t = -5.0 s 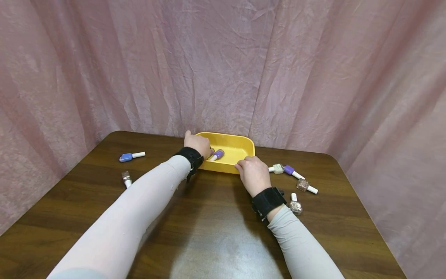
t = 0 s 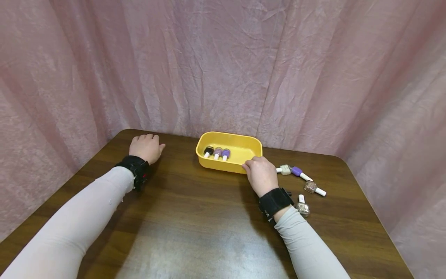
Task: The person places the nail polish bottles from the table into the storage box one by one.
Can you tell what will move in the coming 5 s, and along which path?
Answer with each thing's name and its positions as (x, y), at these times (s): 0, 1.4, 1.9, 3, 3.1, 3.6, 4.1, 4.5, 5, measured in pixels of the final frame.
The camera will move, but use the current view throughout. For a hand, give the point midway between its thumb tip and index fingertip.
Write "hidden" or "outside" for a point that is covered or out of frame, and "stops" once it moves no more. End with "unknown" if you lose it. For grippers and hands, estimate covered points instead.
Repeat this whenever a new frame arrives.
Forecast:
blue nail polish bottle: hidden (148, 152) (150, 152) (145, 151) (146, 151) (152, 150) (164, 147) (174, 143) (184, 141)
left hand: (159, 142) (142, 157) (144, 160) (137, 158) (137, 158) (144, 156) (157, 152) (168, 147) (177, 145)

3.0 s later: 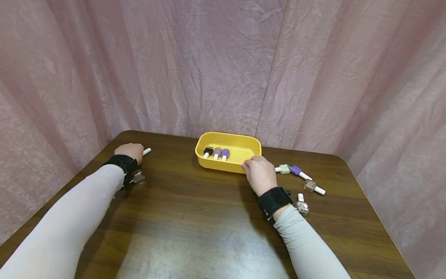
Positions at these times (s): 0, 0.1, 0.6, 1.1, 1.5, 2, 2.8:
blue nail polish bottle: (145, 152) (146, 152) (151, 150) (164, 148) (174, 144) (183, 141) (203, 142)
left hand: (137, 159) (137, 159) (144, 157) (157, 153) (168, 148) (177, 145) (197, 144)

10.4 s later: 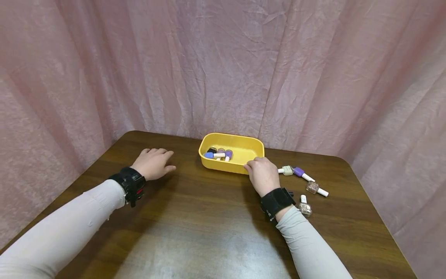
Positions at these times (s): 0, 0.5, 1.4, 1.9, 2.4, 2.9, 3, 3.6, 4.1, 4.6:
clear glitter nail polish bottle: hidden hidden (142, 173) (143, 173) (143, 175) (143, 175) (144, 175) (149, 172) (160, 168) (173, 162)

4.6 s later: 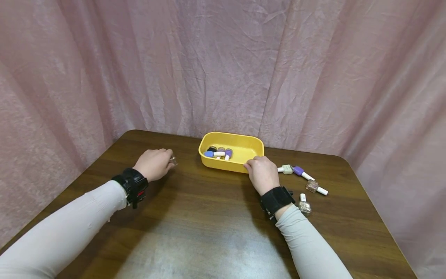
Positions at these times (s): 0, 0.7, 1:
clear glitter nail polish bottle: (173, 161) (195, 153) (203, 150)
left hand: (170, 163) (191, 154) (198, 152)

